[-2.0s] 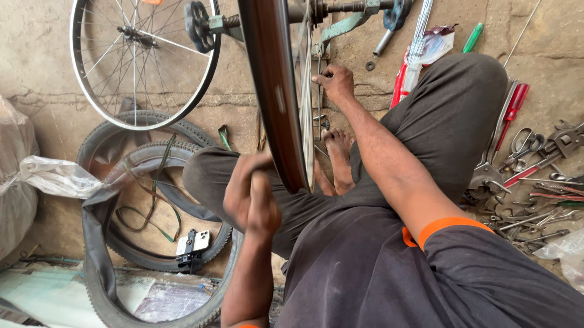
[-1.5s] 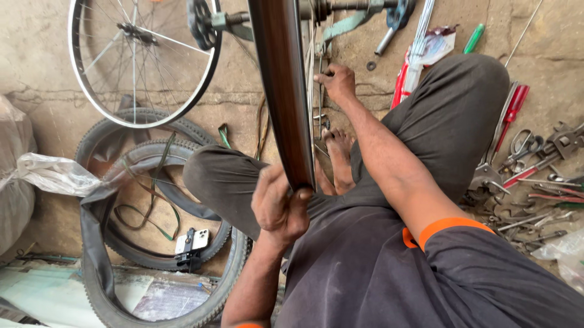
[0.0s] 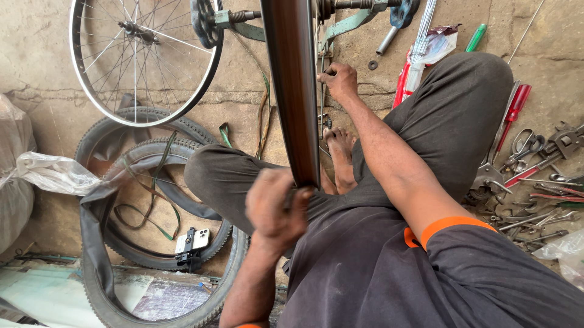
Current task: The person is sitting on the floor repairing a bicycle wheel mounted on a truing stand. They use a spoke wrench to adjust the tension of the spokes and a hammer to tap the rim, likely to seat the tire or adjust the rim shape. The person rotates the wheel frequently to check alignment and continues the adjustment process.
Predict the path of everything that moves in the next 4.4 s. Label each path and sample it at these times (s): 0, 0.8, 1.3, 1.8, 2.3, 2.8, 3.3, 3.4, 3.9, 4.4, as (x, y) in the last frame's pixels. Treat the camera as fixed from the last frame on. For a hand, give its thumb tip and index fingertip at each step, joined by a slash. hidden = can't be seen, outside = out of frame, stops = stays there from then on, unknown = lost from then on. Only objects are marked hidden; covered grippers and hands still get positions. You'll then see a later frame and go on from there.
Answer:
bicycle wheel with rusty brown rim: (295, 73) (301, 74) (302, 74) (312, 70) (310, 70) (313, 69) (317, 71) (316, 71) (314, 70) (304, 70)
left hand: (310, 190)/(299, 173) (314, 137)/(271, 67) (288, 22)/(280, 14) (290, 154)/(293, 154) (308, 181)/(308, 164) (308, 177)/(305, 158) (310, 180)/(304, 156) (311, 182)/(303, 156) (306, 181)/(307, 166) (302, 192)/(286, 173)
right hand: (318, 77)/(326, 79) (321, 77)/(328, 79) (320, 79)/(328, 79) (327, 74)/(332, 77) (322, 71)/(328, 77) (339, 65)/(327, 72) (337, 65)/(335, 75) (343, 63)/(338, 75) (341, 62)/(336, 73) (325, 69)/(328, 73)

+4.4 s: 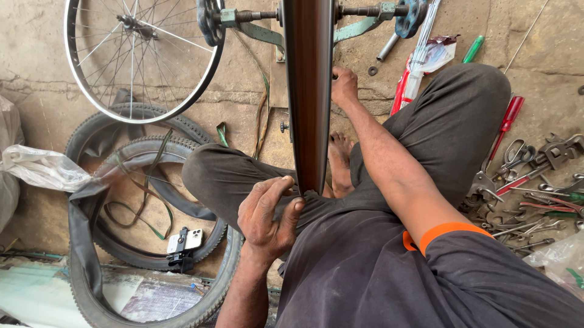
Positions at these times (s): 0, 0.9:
left hand: (304, 197)/(289, 178) (304, 187)/(303, 172)

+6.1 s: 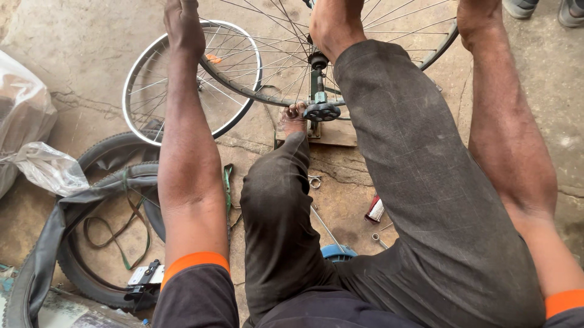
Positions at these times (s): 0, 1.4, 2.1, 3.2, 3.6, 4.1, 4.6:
bicycle wheel with rusty brown rim: (315, 32) (330, 50) (336, 91) (315, 104) stops
green metal truing stand: (317, 114) (308, 112) (350, 118) (335, 126) stops
left hand: outside/(190, 12) outside outside (281, 143)/(277, 144) (288, 143)/(283, 141) (293, 144)/(289, 142) (295, 147)/(288, 147)

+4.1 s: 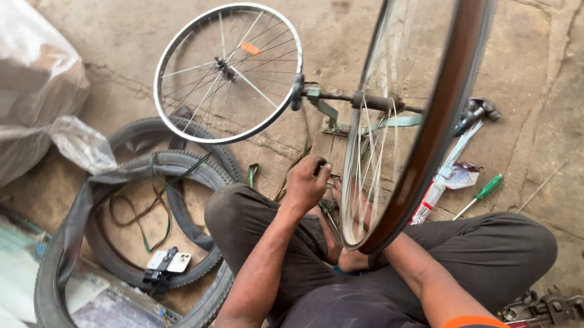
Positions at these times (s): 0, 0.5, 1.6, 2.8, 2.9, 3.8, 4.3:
bicycle wheel with rusty brown rim: (411, 109) (411, 109) (404, 126) (361, 138) (366, 139) (362, 142) (361, 146)
green metal truing stand: (365, 128) (365, 128) (370, 123) (387, 126) stops
right hand: (334, 188)/(337, 185) (341, 178)/(341, 180) (424, 152)/(416, 134) (359, 155)/(360, 152) (360, 153)/(360, 153) (362, 148)/(361, 158) (361, 153)/(363, 161)

